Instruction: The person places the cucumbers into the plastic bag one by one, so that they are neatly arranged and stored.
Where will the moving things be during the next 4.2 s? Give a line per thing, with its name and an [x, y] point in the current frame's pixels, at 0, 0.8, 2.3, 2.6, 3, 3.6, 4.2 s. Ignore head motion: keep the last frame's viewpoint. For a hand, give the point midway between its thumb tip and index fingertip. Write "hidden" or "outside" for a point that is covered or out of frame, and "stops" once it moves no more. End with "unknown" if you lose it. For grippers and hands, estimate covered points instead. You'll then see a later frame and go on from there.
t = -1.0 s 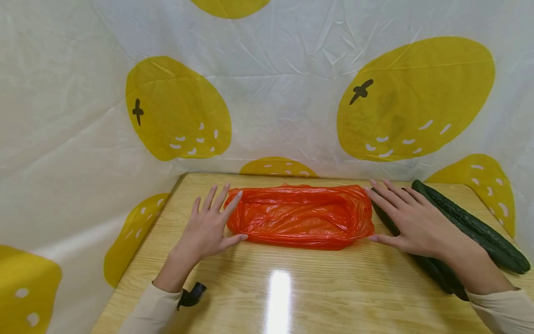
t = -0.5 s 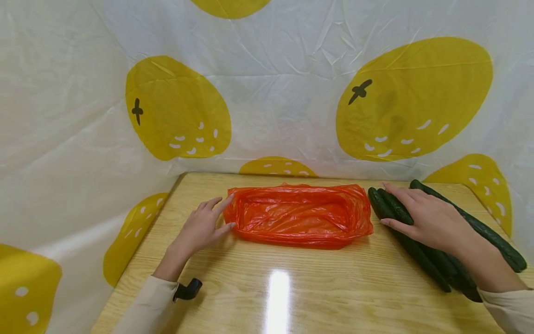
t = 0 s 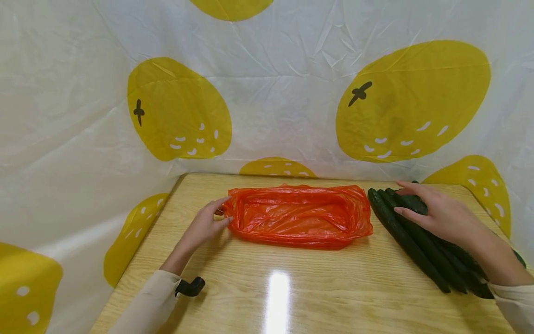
right hand: [403, 199] [423, 199] [429, 219] [432, 221] [432, 221] [434, 224] [432, 225]

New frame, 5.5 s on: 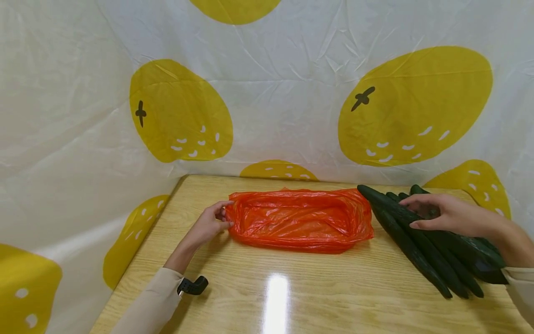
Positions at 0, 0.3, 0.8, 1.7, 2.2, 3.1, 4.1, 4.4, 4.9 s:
slender dark green cucumber: [424, 225] [413, 220] [390, 214] [357, 212] [341, 209] [315, 212] [302, 218] [301, 221] [300, 227]
right hand: [414, 215] [402, 212] [384, 211] [352, 211] [341, 209] [314, 211] [301, 218] [300, 222] [297, 227]

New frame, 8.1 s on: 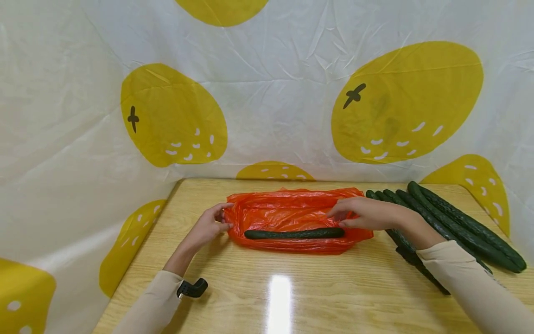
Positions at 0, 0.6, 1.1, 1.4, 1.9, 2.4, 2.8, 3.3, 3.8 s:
right hand: [339, 224] [365, 208] [388, 199] [405, 198] [425, 198] [432, 198] [442, 199] [451, 202] [455, 204]

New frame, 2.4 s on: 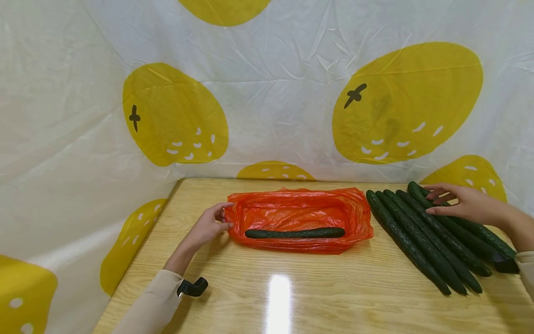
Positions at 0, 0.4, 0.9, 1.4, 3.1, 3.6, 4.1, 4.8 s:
thick tapered dark green cucumber: [474, 225] [474, 225] [474, 225] [474, 225] hidden hidden [469, 214] [463, 211]
right hand: [432, 199] [442, 199] [451, 202] [455, 204] unknown

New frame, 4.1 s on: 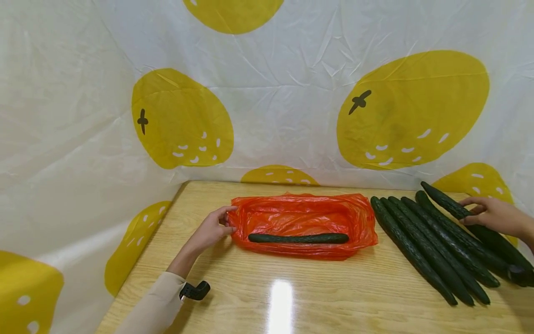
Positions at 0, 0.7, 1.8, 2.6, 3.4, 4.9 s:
thick tapered dark green cucumber: [476, 222] [470, 218] [449, 212] [435, 207] [411, 203] [362, 204]
right hand: [471, 213] [461, 207] [439, 201] [428, 198] [406, 199] [357, 204]

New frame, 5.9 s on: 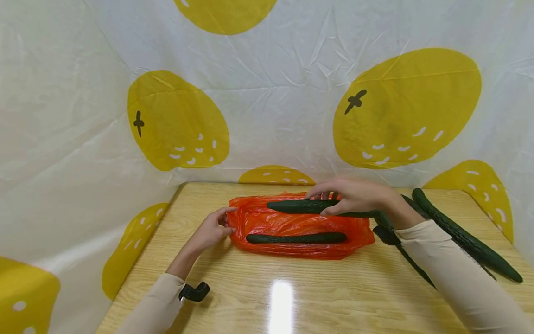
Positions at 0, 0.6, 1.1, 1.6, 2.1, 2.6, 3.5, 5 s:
thick tapered dark green cucumber: [324, 208] [307, 212] [298, 211] [294, 208] [295, 215] [296, 221] [295, 225] [293, 229]
right hand: [318, 208] [303, 214] [296, 214] [292, 209] [292, 216] [291, 222] [289, 227] [287, 231]

